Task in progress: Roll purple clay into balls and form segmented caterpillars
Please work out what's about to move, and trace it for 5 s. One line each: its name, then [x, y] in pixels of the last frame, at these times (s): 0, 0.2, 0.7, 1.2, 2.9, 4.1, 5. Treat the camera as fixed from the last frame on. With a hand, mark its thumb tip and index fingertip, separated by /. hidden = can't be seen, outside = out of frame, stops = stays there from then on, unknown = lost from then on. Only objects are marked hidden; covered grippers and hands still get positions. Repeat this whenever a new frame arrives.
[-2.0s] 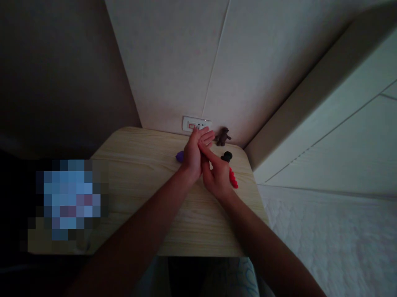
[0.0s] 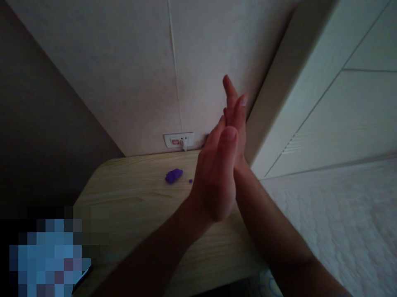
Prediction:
left hand: [237, 125]/[257, 104] [250, 132]/[261, 101] [247, 130]/[267, 98] [190, 109]/[220, 95] [231, 124]/[255, 107] [127, 107]/[126, 106] [174, 100]/[197, 82]
right hand: [242, 94]/[223, 72] [250, 93]/[233, 75] [257, 101]/[243, 67] [226, 107]/[202, 91] [245, 97]/[231, 62] [219, 99]/[173, 94] [198, 123]/[179, 90]

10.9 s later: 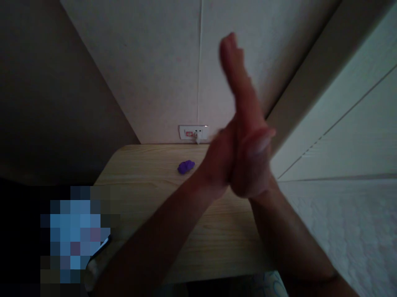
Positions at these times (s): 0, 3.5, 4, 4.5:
right hand: [272, 137]/[209, 57] [192, 160]/[174, 93] [203, 141]/[198, 92] [251, 130]/[210, 69]

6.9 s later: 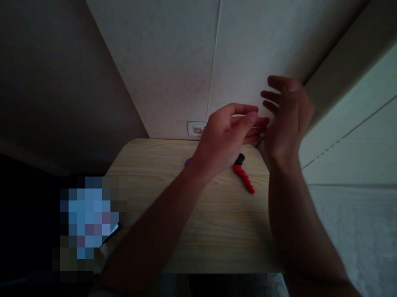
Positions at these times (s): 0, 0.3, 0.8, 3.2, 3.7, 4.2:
left hand: [259, 110]/[263, 108] [238, 93]/[248, 101] [249, 83]/[243, 114] [228, 89]/[262, 92] [247, 100]/[279, 100] [237, 102]/[255, 98]
right hand: [228, 123]/[225, 74] [242, 107]/[230, 75] [237, 115]/[240, 102] [240, 122]/[222, 71] [266, 119]/[230, 67] [256, 125]/[217, 75]

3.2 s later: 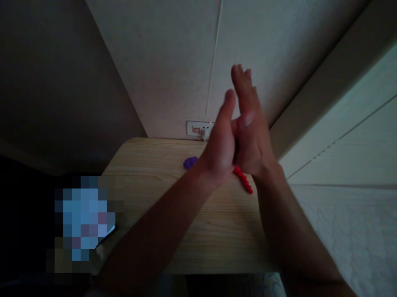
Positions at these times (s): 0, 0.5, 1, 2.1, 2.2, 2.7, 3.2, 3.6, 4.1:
purple clay ball: hidden hidden hidden hidden hidden [225, 165] [228, 172] [230, 175] hidden
left hand: [227, 90]/[260, 93] [246, 100]/[277, 101] [236, 103]/[253, 99] [228, 127]/[226, 137] [230, 136]/[227, 140] [228, 167]/[224, 158] [213, 163]/[214, 155] [205, 163]/[208, 163] [202, 162]/[206, 163]
right hand: [238, 122]/[221, 71] [264, 120]/[229, 67] [254, 126]/[215, 75] [271, 93]/[246, 92] [258, 114]/[240, 111] [226, 173]/[225, 159] [225, 176]/[227, 171] [232, 170]/[226, 176] [225, 173]/[229, 173]

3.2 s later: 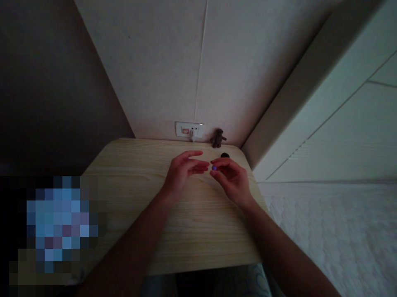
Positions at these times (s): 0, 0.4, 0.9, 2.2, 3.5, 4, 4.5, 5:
purple clay ball: [215, 168] [216, 171] hidden [206, 172] [205, 173] [207, 175] stops
left hand: [200, 160]/[202, 153] [193, 161]/[196, 161] stops
right hand: [211, 172]/[213, 168] [218, 166]/[212, 173] [211, 169]/[216, 170] [209, 172]/[206, 168] [208, 172]/[205, 170] [208, 172]/[208, 174] [204, 178]/[206, 177] [207, 170]/[205, 175]

